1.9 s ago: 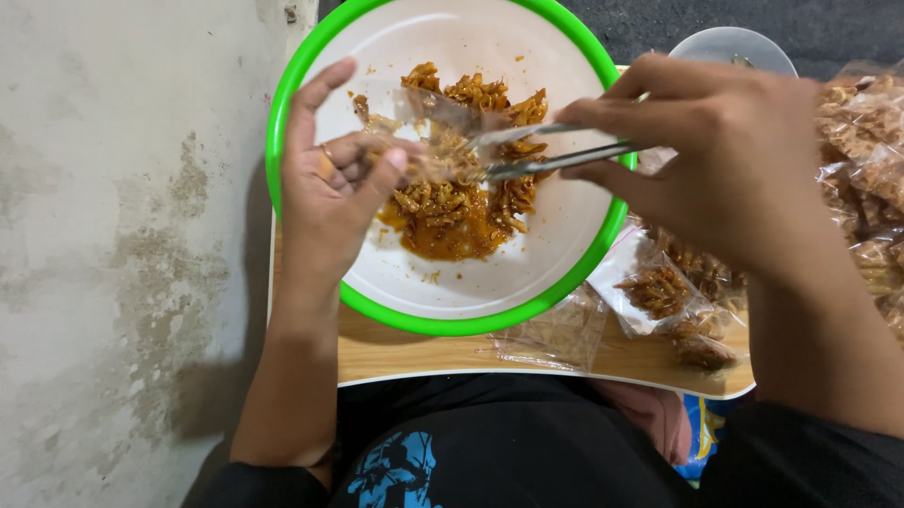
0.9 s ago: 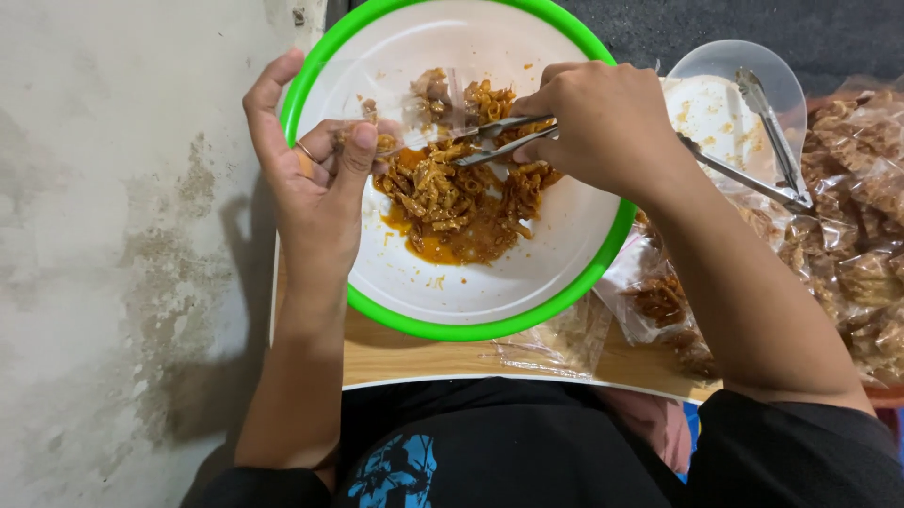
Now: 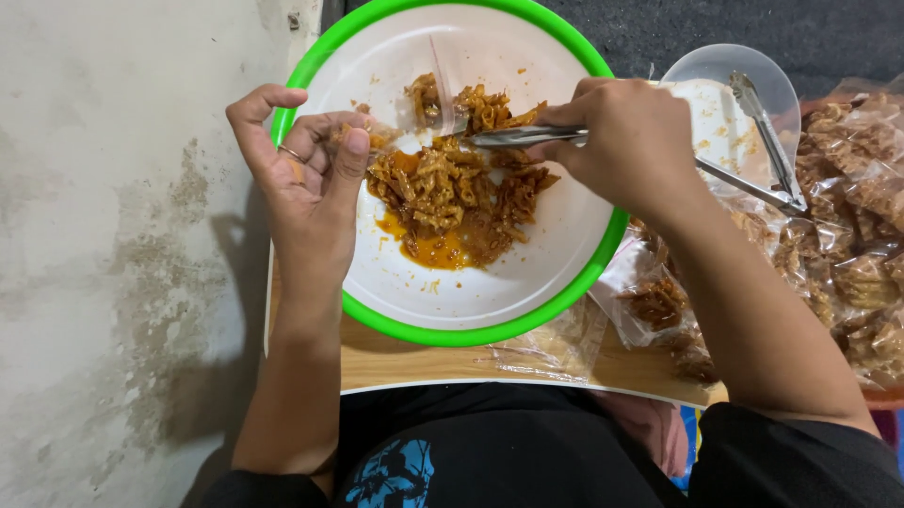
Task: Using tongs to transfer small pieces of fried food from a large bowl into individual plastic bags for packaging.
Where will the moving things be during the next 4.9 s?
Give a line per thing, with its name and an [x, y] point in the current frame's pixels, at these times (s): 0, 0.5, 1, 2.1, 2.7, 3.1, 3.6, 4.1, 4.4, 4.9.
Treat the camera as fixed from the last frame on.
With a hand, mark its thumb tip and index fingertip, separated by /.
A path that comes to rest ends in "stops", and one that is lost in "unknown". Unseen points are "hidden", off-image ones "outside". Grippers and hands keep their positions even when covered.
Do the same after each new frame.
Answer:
metal tongs: [544, 135] [441, 119] [433, 91] [544, 121] [508, 133] [523, 128] [510, 138] [533, 73] [410, 126] [483, 92]
small clear plastic bag of fried food: [395, 102] [364, 92] [352, 95] [422, 137] [429, 141] [433, 141] [432, 138] [367, 115] [362, 114] [368, 106]
left hand: [362, 130]/[300, 107] [325, 124]/[269, 106] [316, 125]/[276, 104] [418, 163]/[344, 73] [417, 164]/[338, 73] [398, 157]/[340, 78] [400, 153]/[335, 75] [322, 129]/[256, 89] [315, 133]/[251, 99] [331, 130]/[272, 90]
right hand: [533, 148]/[534, 116] [448, 136]/[468, 104] [445, 106]/[447, 84] [528, 153]/[523, 109] [490, 165]/[484, 114] [518, 158]/[514, 102] [500, 166]/[497, 112] [516, 105]/[521, 72] [459, 116]/[459, 109] [492, 108]/[496, 86]

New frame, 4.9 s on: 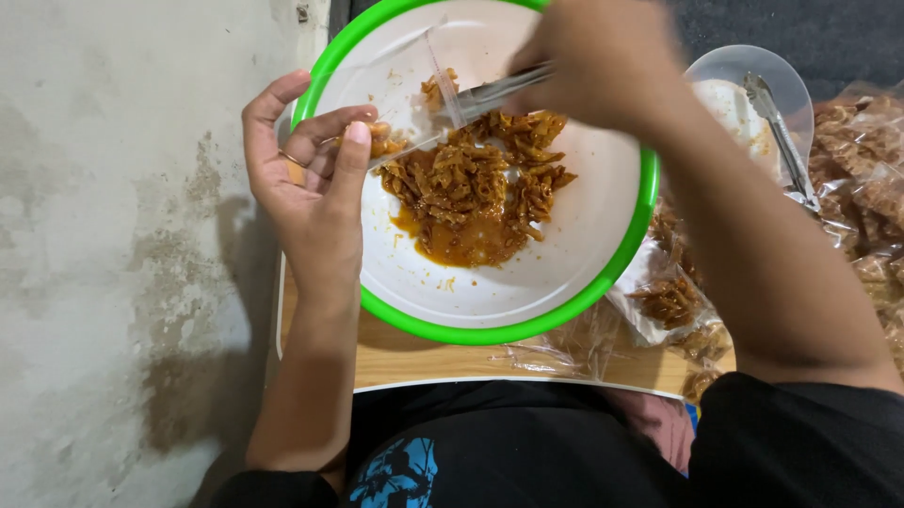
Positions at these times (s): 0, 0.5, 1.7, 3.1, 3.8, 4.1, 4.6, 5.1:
metal tongs: [506, 89] [626, 88] [609, 71] [588, 63] [549, 95] [514, 112] [489, 127] [494, 135]
small clear plastic bag of fried food: [403, 102] [435, 118] [400, 115] [417, 112] [417, 122] [418, 127] [413, 131] [417, 144]
left hand: [365, 125]/[307, 84] [400, 133]/[348, 81] [358, 121]/[347, 110] [383, 125]/[345, 95] [395, 129]/[352, 92] [407, 137]/[356, 89] [413, 140]/[375, 96] [402, 140]/[380, 118]
right hand: [514, 105]/[518, 83] [627, 111]/[625, 59] [603, 112]/[603, 39] [590, 98]/[579, 56] [521, 63]/[551, 65] [535, 71]/[526, 97] [515, 106]/[505, 108] [512, 122]/[505, 123]

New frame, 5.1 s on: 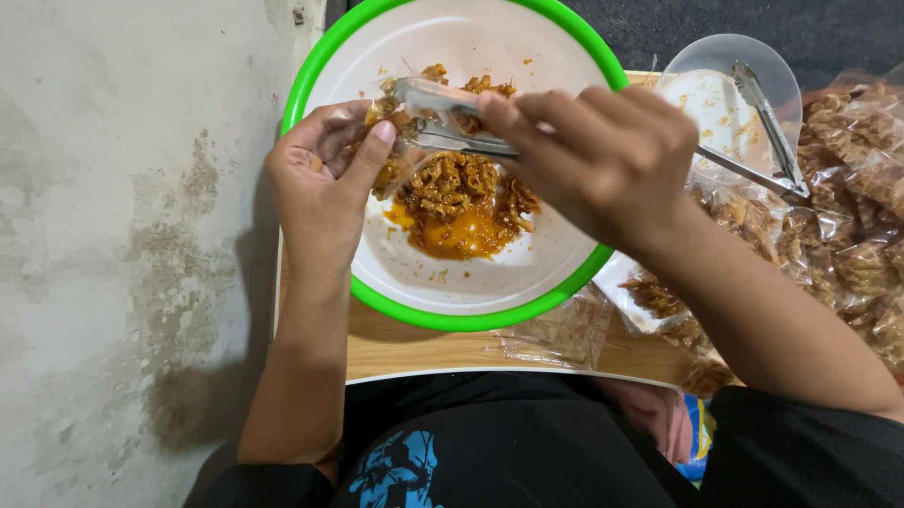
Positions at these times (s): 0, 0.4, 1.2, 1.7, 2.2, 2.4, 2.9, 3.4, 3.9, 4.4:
metal tongs: [473, 121] [532, 109] [525, 129] [540, 123] [532, 135] [555, 124] [671, 88] [579, 138] [576, 132] [620, 102]
small clear plastic bag of fried food: [403, 134] [419, 140] [437, 143] [431, 144] [442, 160] [427, 151] [397, 133] [403, 134] [405, 126] [408, 123]
left hand: [387, 130]/[367, 110] [408, 137]/[400, 111] [417, 140]/[417, 108] [410, 133]/[411, 122] [432, 147]/[425, 146] [419, 135]/[418, 141] [386, 119]/[361, 133] [389, 124]/[371, 136] [397, 125]/[382, 124] [415, 138]/[390, 108]
right hand: [490, 109]/[483, 108] [510, 121]/[518, 80] [504, 140]/[509, 103] [519, 143]/[525, 94] [522, 153]/[514, 108] [535, 153]/[537, 99] [637, 128]/[650, 51] [603, 147]/[643, 142] [582, 146]/[617, 121] [619, 121]/[615, 81]

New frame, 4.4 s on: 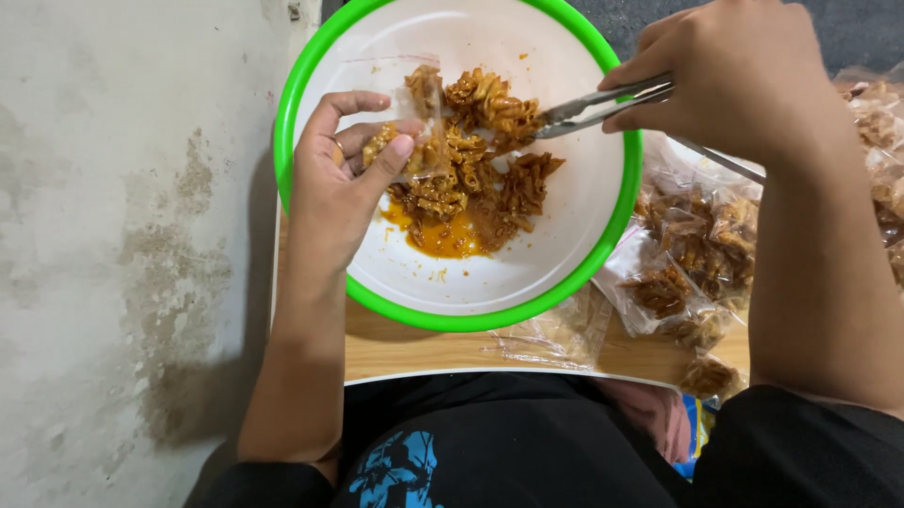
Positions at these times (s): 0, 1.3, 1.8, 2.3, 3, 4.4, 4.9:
metal tongs: [619, 102] [406, 149] [451, 82] [586, 39] [605, 40] hidden hidden
small clear plastic bag of fried food: [403, 124] [299, 87] [313, 88] [410, 120] [410, 128] [390, 118] [407, 121]
left hand: [410, 139]/[385, 109] [326, 105]/[290, 80] [336, 108]/[299, 79] [426, 145]/[397, 91] [427, 148]/[406, 92] [403, 133]/[379, 92] [421, 144]/[399, 95]
right hand: [618, 121]/[614, 80] [424, 164]/[439, 125] [451, 105]/[453, 72] [592, 94]/[593, 27] [584, 83]/outside unknown

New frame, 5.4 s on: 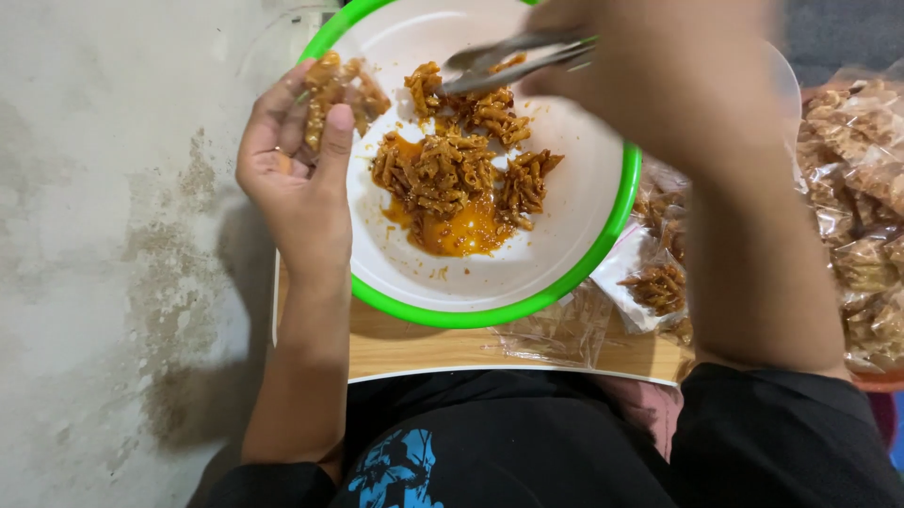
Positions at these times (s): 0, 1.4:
metal tongs: [530, 58] [429, 87]
small clear plastic bag of fried food: [328, 85] [306, 85]
left hand: [351, 108]/[310, 72] [328, 107]/[286, 73]
right hand: [506, 92]/[513, 68] [456, 97]/[456, 76]

